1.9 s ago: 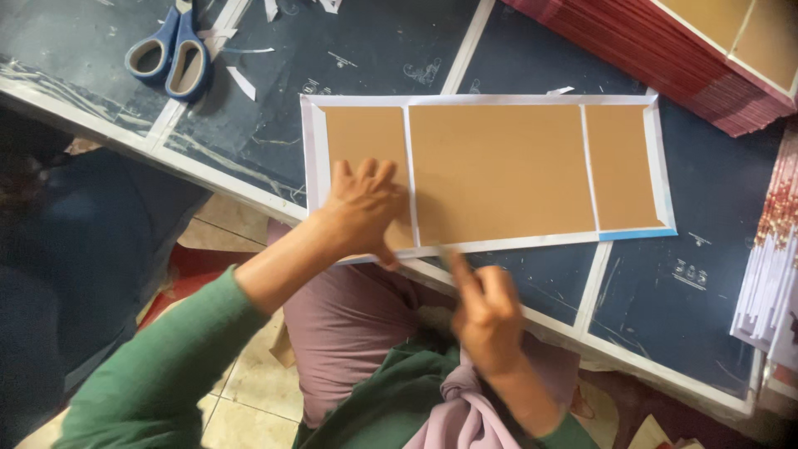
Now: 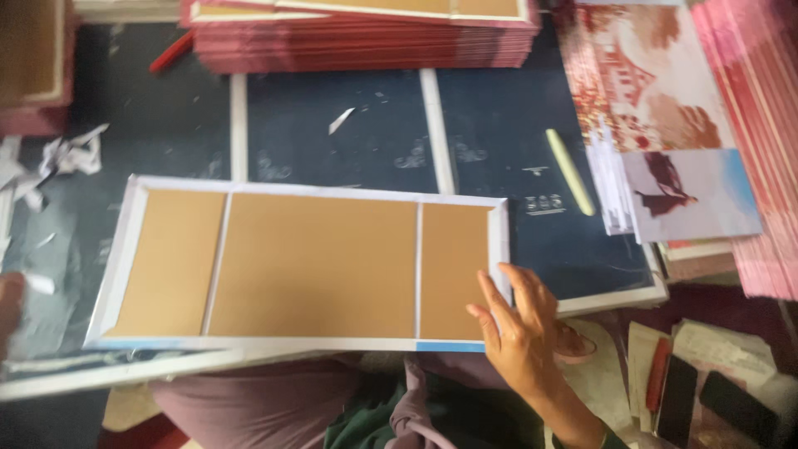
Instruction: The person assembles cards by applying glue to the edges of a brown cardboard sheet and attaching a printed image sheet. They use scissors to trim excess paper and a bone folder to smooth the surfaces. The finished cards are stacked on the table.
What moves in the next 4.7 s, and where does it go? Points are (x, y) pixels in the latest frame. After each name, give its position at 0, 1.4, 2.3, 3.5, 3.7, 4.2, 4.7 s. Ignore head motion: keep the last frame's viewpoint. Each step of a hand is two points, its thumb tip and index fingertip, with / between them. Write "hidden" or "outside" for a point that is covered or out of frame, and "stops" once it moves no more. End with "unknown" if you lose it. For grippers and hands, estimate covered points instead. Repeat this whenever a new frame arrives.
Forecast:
three-panel cardboard card with printed cover: (312, 267) (316, 279) (319, 280) (320, 277) (316, 279) (326, 277) (341, 271)
blue-handled scissors: hidden (581, 229) (587, 318) (588, 313) (587, 314) (566, 210) (548, 193)
left hand: outside (465, 387)/(491, 400) (461, 391)/(474, 384) (461, 395)/(478, 399) (458, 397)/(467, 387) (464, 387)/(475, 376) unknown
right hand: (474, 313)/(481, 280) (578, 251)/(582, 247) (622, 374)/(596, 329) (639, 366)/(600, 328) (637, 360)/(604, 329) (583, 254)/(593, 235) (524, 248)/(530, 247)

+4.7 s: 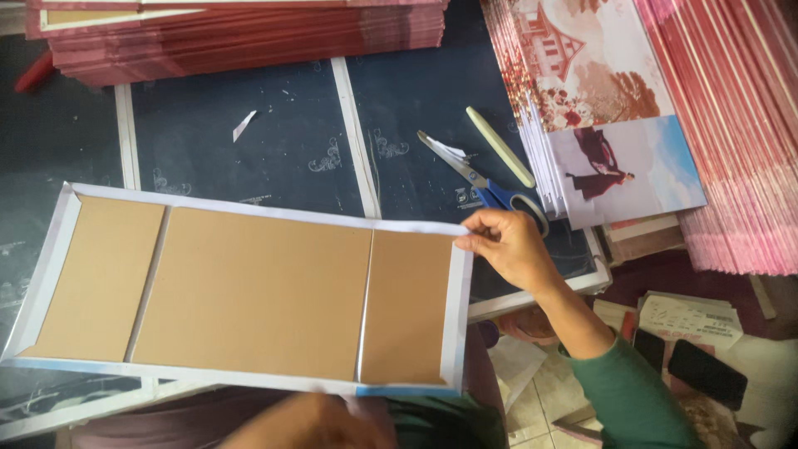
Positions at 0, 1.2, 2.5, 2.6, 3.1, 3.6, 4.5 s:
three-panel cardboard card with printed cover: (253, 296) (207, 301) (201, 304) (199, 311) (187, 312) (191, 308) (199, 321)
pale yellow bone folder: (500, 146) (500, 146) (487, 137) (484, 139) (399, 214) (370, 216) (296, 221)
right hand: (456, 248)/(462, 247) (414, 210)/(414, 208) (496, 169)/(496, 147) (497, 159)/(501, 126) (409, 248)/(402, 217) (389, 260)/(384, 220) (316, 258)/(302, 225)

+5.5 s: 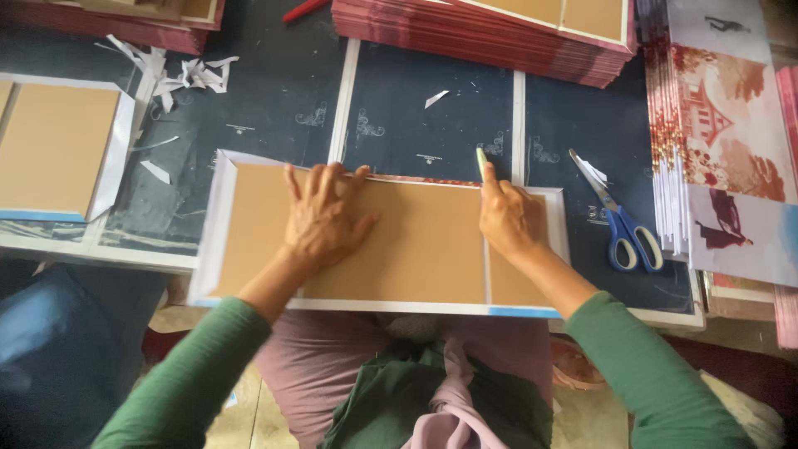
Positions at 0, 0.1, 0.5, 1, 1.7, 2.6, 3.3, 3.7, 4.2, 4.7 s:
three-panel cardboard card with printed cover: (389, 241) (401, 242) (406, 244) (408, 250) (412, 245) (389, 243) (385, 237) (360, 218) (358, 215) (366, 221)
blue-handled scissors: (615, 213) (615, 213) (615, 213) (615, 213) (615, 213) (632, 213) (349, 139) (302, 133) (305, 138) (307, 140)
pale yellow bone folder: (484, 170) (437, 166) (433, 162) (353, 171) (406, 152) stops
left hand: (374, 227)/(367, 182) (381, 226)/(367, 183) (345, 239)/(334, 192) (316, 230)/(292, 185) (251, 208)/(231, 178) (227, 170)/(245, 168) (239, 165)/(254, 162) (237, 164)/(247, 159) (235, 166)/(248, 159) (237, 169)/(251, 171)
right hand: (484, 204)/(482, 172) (443, 204)/(439, 170) (438, 196)/(435, 164) (366, 206)/(356, 174) (468, 162)/(471, 146) (644, 240)/(659, 230) (390, 179)/(368, 141) (337, 152)/(312, 138) stops

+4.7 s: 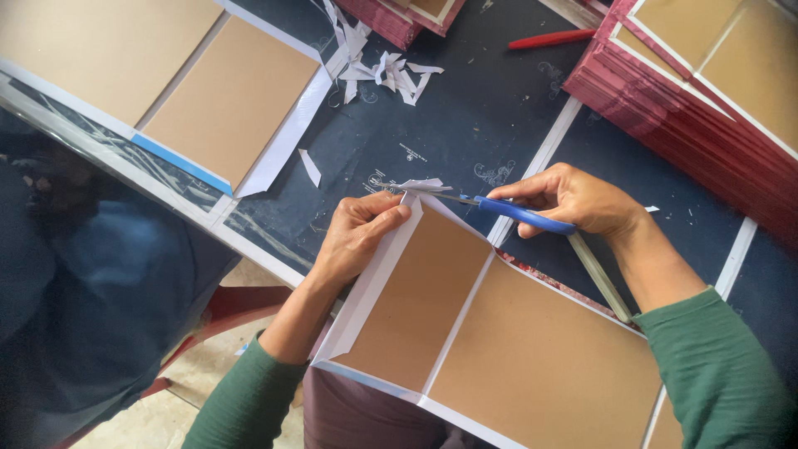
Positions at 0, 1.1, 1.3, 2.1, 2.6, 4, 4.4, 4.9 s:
three-panel cardboard card with printed cover: (542, 368) (560, 391) (557, 391) (559, 391) (558, 387) outside outside (650, 416)
blue-handled scissors: (489, 205) (444, 122) stops
pale yellow bone folder: (598, 274) (598, 274) (598, 274) (410, 219) (571, 288) outside outside outside
left hand: (409, 218)/(419, 222) (442, 285)/(439, 247) (436, 279)/(437, 249) (387, 273)/(390, 263) (375, 271)/(377, 268) outside outside outside/(639, 434)
right hand: (517, 242)/(490, 203) (460, 300)/(472, 264) (460, 301)/(466, 273) (414, 262)/(412, 230) (561, 338)/(575, 306) outside outside outside

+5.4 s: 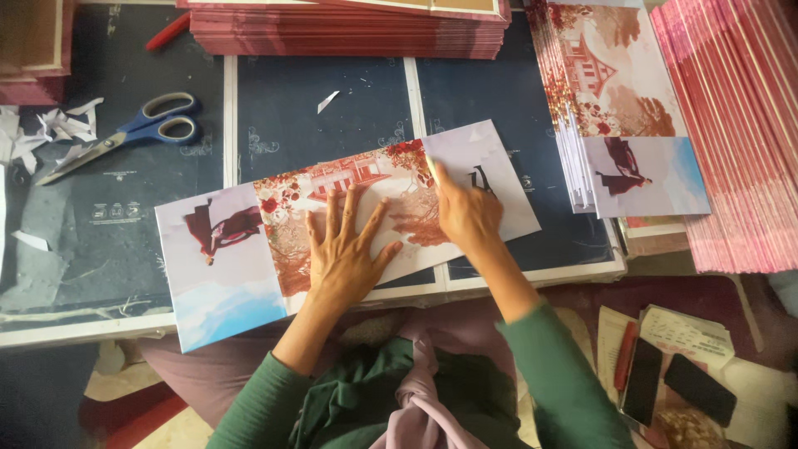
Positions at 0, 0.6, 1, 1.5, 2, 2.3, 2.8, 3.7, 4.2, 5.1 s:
three-panel cardboard card with printed cover: (352, 224) (350, 229) (352, 231) (322, 233) (315, 233) (329, 230) (351, 229) (323, 248) (321, 250) (332, 242)
pale yellow bone folder: (434, 172) (448, 214) (418, 170) (249, 188) (253, 224) (250, 273) (495, 126) (469, 191) (425, 200) (472, 246)
left hand: (401, 250)/(388, 209) (400, 253)/(387, 210) (237, 268)/(206, 224) (214, 273)/(183, 235) (211, 273)/(181, 236) (211, 272)/(182, 233) (207, 268)/(184, 229) (173, 271)/(152, 231) (175, 271)/(153, 232) (188, 270)/(164, 229)
right hand: (438, 200)/(435, 171) (456, 241)/(451, 209) (412, 199)/(413, 169) (255, 218)/(254, 191) (258, 251)/(253, 219) (269, 297)/(238, 269) (504, 152)/(493, 123) (495, 195)/(470, 189) (454, 218)/(431, 205) (484, 283)/(476, 249)

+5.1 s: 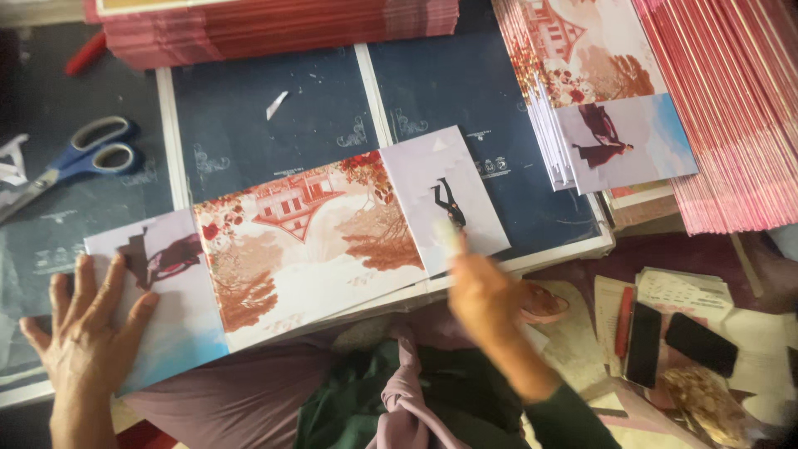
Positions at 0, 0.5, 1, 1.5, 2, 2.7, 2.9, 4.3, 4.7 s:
three-panel cardboard card with printed cover: (308, 252) (311, 245) (303, 240) (310, 241) (285, 256) (299, 257) (294, 258) (298, 248) (294, 253)
pale yellow bone folder: (450, 239) (362, 251) (141, 349) (81, 406) (385, 142) (496, 175) (486, 167) (123, 345) (155, 374)
left hand: (156, 304)/(125, 265) (203, 304)/(169, 283) (307, 341)/(320, 319) (319, 341)/(329, 327) (301, 347)/(286, 319) (123, 376)/(54, 355) (177, 335)/(141, 303) (204, 345)/(184, 314) (201, 353)/(176, 314)
right hand: (467, 275)/(454, 242) (382, 268)/(383, 262) (178, 337)/(146, 345) (127, 362)/(78, 376) (402, 158)/(383, 141) (503, 193)/(511, 176) (500, 187)/(496, 174) (193, 311)/(113, 328) (205, 341)/(122, 366)

